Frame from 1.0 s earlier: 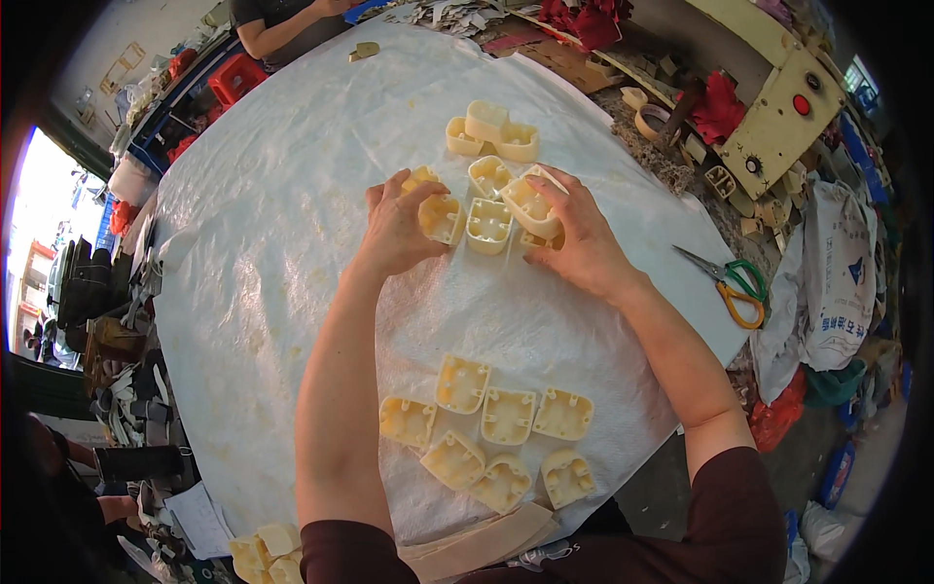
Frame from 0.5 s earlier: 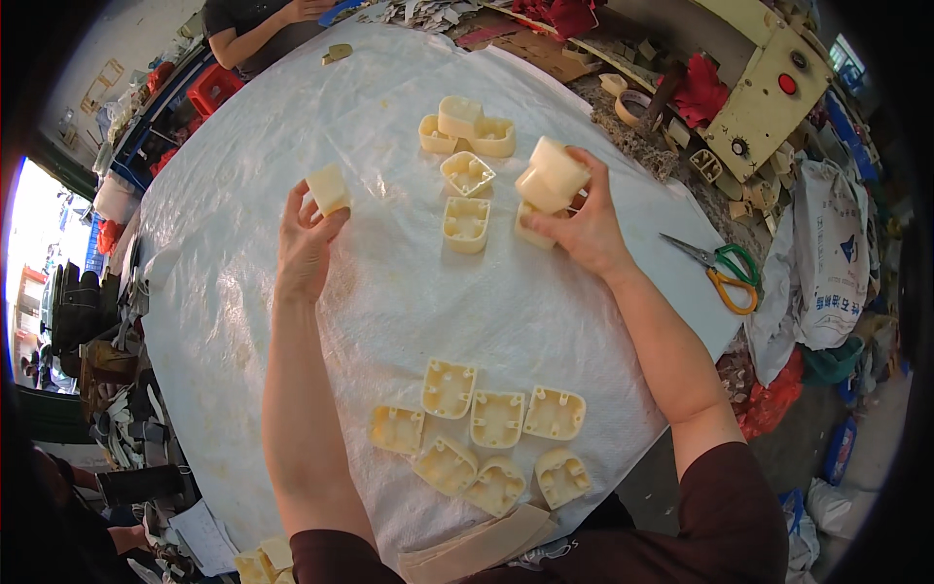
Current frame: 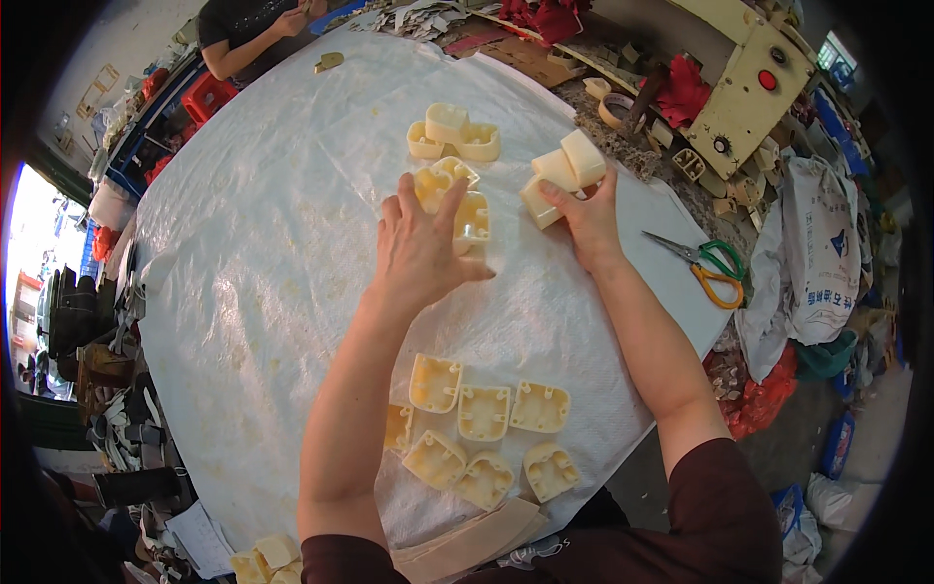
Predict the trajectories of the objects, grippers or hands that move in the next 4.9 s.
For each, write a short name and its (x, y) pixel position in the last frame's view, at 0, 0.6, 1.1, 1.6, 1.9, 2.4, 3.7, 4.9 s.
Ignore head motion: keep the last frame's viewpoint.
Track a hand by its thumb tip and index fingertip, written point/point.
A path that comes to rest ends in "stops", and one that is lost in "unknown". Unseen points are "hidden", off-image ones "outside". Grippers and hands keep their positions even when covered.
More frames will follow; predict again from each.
cream plastic cap: (432, 187) (331, 198) (250, 559) outside (229, 582) outside hidden hidden
cream plastic cap: (470, 220) (364, 201) outside outside outside outside hidden hidden
bunch of cream plastic caps: (562, 175) (556, 172) (559, 120) (228, 554) (238, 564) (228, 578) hidden hidden
cream plastic cap: (458, 172) (458, 172) (458, 172) (458, 172) (458, 172) (458, 172) (458, 172) (392, 169)
bunch of three cream plastic caps: (452, 134) (452, 134) (452, 134) (452, 134) (452, 134) (452, 134) (452, 134) (494, 104)
left hand: (469, 261)/(460, 187) (373, 209)/(335, 175) (318, 574)/(266, 563) outside outside/(237, 575) outside/(212, 583) (275, 504)/(235, 446) (407, 187)/(401, 179)
right hand: (541, 184)/(583, 155) (537, 181)/(579, 151) (554, 115)/(551, 92) (263, 567)/(205, 543) outside/(229, 567) outside/(229, 578) (475, 165)/(480, 114) (477, 85)/(498, 70)

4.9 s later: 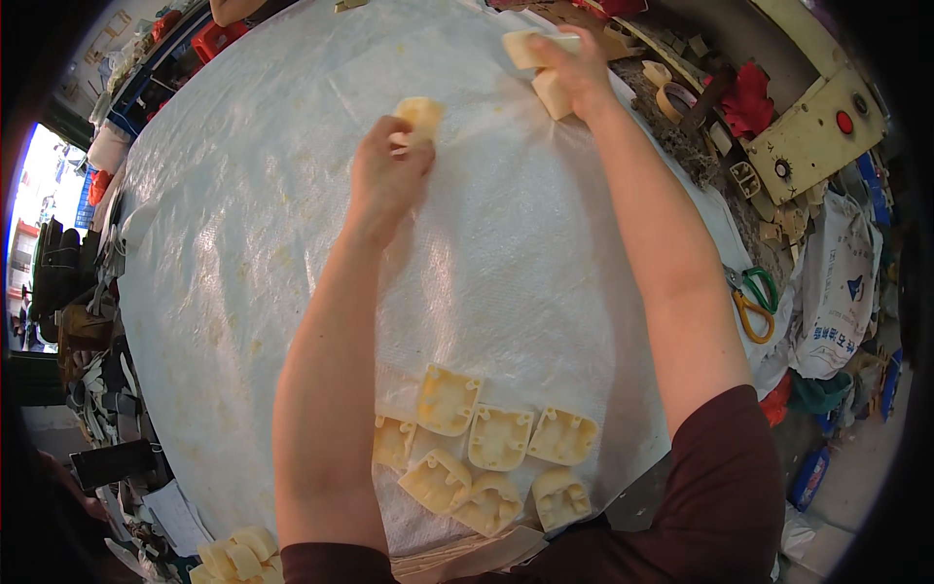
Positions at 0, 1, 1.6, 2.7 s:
cream plastic cap: (416, 123) (272, 491) outside outside
bunch of three cream plastic caps: (544, 67) (406, 246) (304, 566) (306, 581)
left hand: (431, 147)/(425, 136) (331, 495)/(284, 461) outside outside
right hand: (528, 43)/(553, 32) (370, 225)/(398, 84) (327, 569)/(280, 557) outside/(282, 578)

